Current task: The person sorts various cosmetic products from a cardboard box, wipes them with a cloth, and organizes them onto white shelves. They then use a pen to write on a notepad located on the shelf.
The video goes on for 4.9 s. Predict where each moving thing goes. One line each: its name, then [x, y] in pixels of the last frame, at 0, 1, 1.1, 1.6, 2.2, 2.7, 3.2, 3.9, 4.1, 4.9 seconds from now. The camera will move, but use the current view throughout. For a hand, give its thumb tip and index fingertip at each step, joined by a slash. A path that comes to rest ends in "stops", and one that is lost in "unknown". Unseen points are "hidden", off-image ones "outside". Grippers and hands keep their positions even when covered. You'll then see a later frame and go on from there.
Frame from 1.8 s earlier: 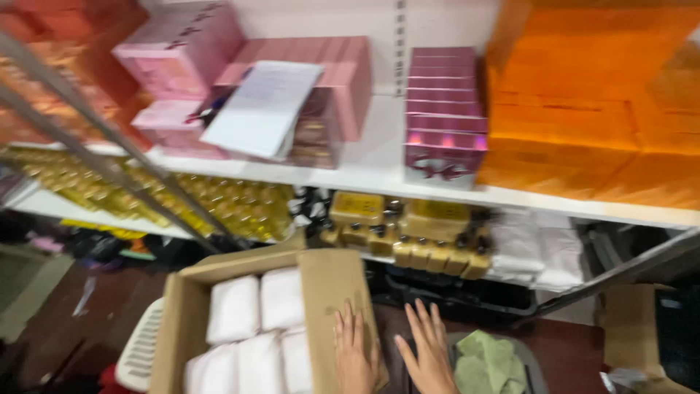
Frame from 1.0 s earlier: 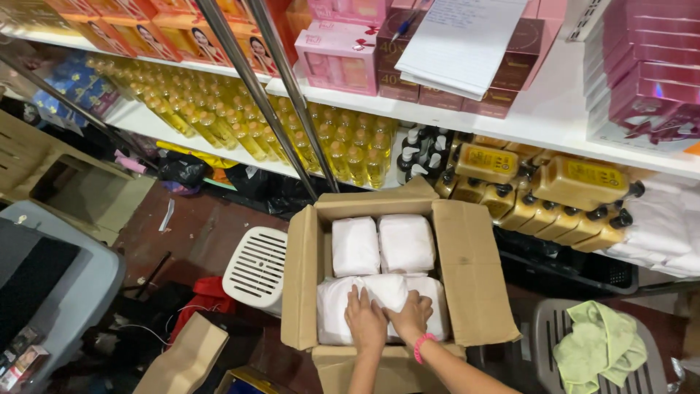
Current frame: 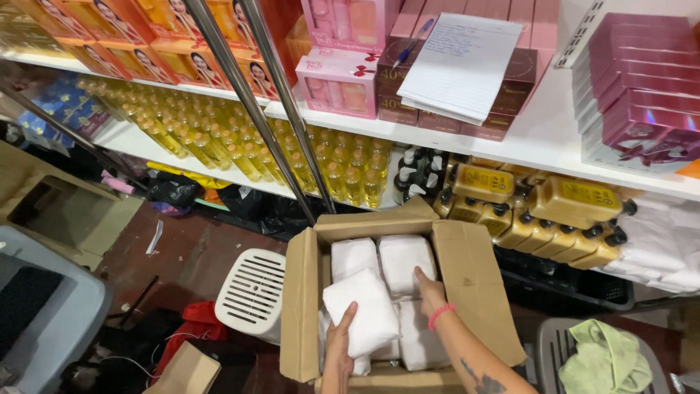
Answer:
white wrapped packet: [361, 312] [439, 326] [473, 335] [560, 363] [602, 360] [567, 357] [531, 355] [554, 341] [575, 338] [690, 312]
light green cloth: [605, 359] [605, 359] [605, 359] [561, 370] outside outside [577, 338] [591, 393] outside [569, 355]
left hand: [354, 305]/[352, 304] [415, 312]/[412, 312] [448, 319]/[439, 318] [516, 318]/[522, 326] [560, 327]/[548, 330] [519, 313]/[549, 309] [498, 301]/[521, 301] [545, 322]/[560, 324] [560, 317]/[559, 317] [693, 315]/[645, 292]
right hand: [415, 267]/[427, 282] [496, 312]/[483, 306] [529, 314]/[518, 310] [557, 377]/[589, 388] outside outside/[597, 357] [534, 312]/[541, 277] [619, 347]/[619, 328] [659, 360]/[667, 352] outside

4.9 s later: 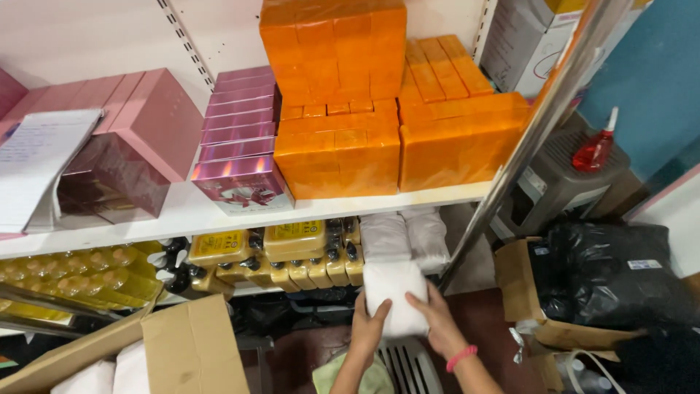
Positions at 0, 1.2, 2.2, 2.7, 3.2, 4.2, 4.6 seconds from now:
white wrapped packet: [396, 295] [383, 234] stops
white wrapped packet: [133, 370] [133, 370] [189, 354] [163, 362] [168, 383] [451, 351] [487, 341]
left hand: [388, 301]/[370, 290] [319, 303]/[304, 273] outside outside outside/[155, 381] [437, 372]/[427, 338] [471, 358]/[450, 324]
right hand: [407, 295]/[410, 280] [354, 279]/[374, 254] [180, 358]/[206, 358] [155, 367]/[180, 356] outside/[201, 389] [474, 373]/[477, 338] [508, 363]/[514, 330]

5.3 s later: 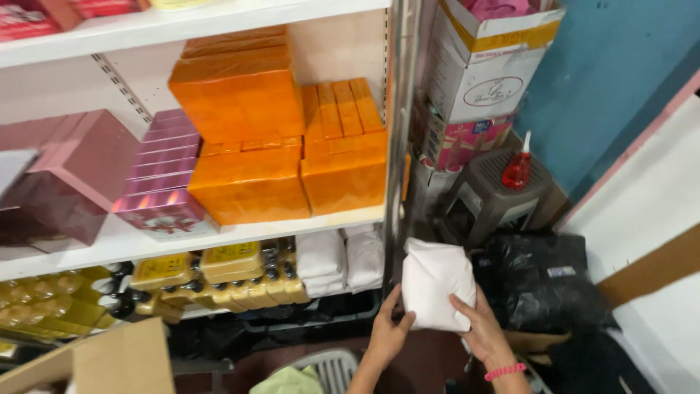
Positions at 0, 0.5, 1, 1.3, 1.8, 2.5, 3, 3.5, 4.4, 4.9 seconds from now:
white wrapped packet: [439, 286] [431, 231] [378, 210] [364, 206] [356, 205] [358, 218] hidden hidden hidden hidden
left hand: [413, 315]/[399, 286] [434, 268]/[419, 245] [394, 240]/[383, 219] [379, 226]/[361, 219] [369, 222]/[353, 221] [404, 244]/[380, 237] [403, 289]/[388, 267] [305, 349]/[287, 319] outside outside
right hand: [453, 299]/[456, 278] [444, 236]/[442, 223] [397, 216]/[395, 205] [374, 208]/[371, 199] [355, 208]/[363, 200] [369, 233]/[367, 220] [406, 268]/[414, 247] [326, 339]/[337, 306] outside outside

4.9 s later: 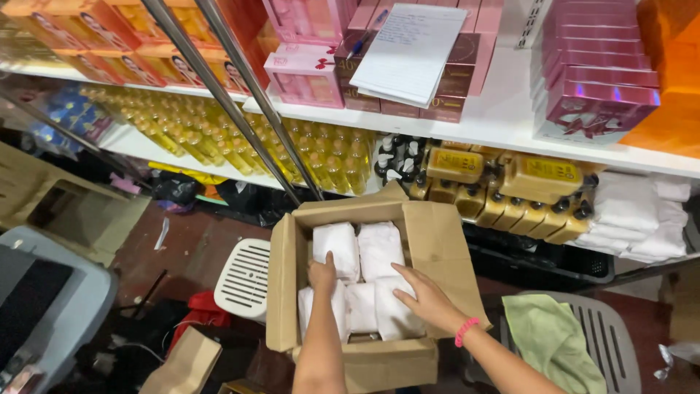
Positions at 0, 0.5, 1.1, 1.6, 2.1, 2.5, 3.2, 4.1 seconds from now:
white wrapped packet: [336, 251] [333, 251] [375, 278] [470, 328] [481, 321] [492, 314] [542, 317] [547, 317]
light green cloth: [552, 344] [552, 344] [552, 344] [543, 367] [544, 334] [534, 315] [583, 319] [602, 360]
left hand: [331, 252]/[313, 260] [341, 254]/[319, 266] [373, 288]/[372, 281] [467, 330]/[469, 329] [484, 294]/[516, 299] [498, 284]/[512, 284] [558, 300]/[576, 310] [559, 318]/[548, 302]
right hand: [395, 292]/[392, 263] [396, 273]/[399, 250] [491, 301]/[502, 280] [568, 362]/[564, 346] [505, 345]/[512, 302] [540, 250]/[534, 247] [643, 288]/[613, 283] [619, 328]/[626, 322]

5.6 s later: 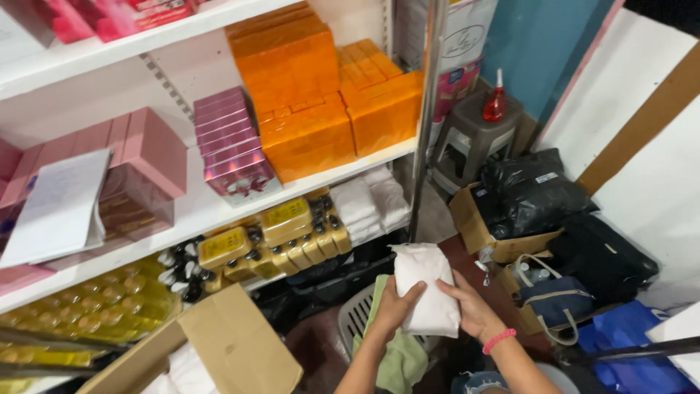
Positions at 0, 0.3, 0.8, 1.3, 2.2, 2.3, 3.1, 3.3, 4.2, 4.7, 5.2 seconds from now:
white wrapped packet: [427, 290] [479, 231] [463, 184] [418, 179] [407, 191] [405, 195] [397, 199] stops
left hand: [423, 283]/[406, 274] [432, 248]/[425, 241] [390, 206]/[385, 206] [364, 244]/[360, 233] [392, 226]/[380, 219] [394, 221]/[382, 216] [404, 227]/[387, 213] [397, 249]/[377, 237] [279, 348]/[247, 349] outside outside
right hand: [439, 281]/[434, 268] [494, 224]/[485, 214] [467, 174]/[457, 173] [420, 176]/[411, 168] [400, 199]/[395, 179] [399, 202]/[395, 182] [447, 198]/[445, 191] [447, 225]/[450, 210] [329, 322]/[319, 288] outside outside

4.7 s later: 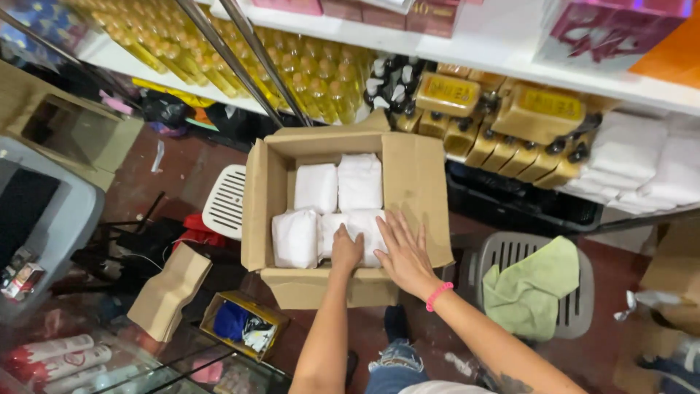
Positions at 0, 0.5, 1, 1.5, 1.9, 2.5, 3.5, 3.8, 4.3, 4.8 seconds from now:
white wrapped packet: [366, 235] [358, 233] [352, 226] [321, 210] [460, 241] [558, 256] [523, 281] [594, 291] [657, 284] outside
light green cloth: [533, 289] [533, 289] [533, 289] [533, 289] [529, 296] [559, 242] [511, 238] [569, 287] [535, 300] [577, 305]
left hand: [362, 237]/[340, 225] [373, 238]/[348, 231] [360, 221]/[348, 217] [299, 218]/[316, 205] [401, 228]/[422, 231] [474, 213]/[516, 226] [482, 228]/[502, 228] [533, 242]/[547, 247] [549, 238]/[531, 234] [649, 285]/[617, 270]
right hand: [378, 254]/[381, 219] [372, 255]/[373, 224] [379, 252]/[387, 214] [406, 248]/[430, 216] [509, 325]/[523, 294] [577, 287]/[575, 259] [506, 231]/[537, 201] [594, 266]/[566, 251] [556, 298]/[569, 285] [681, 319]/[647, 294]

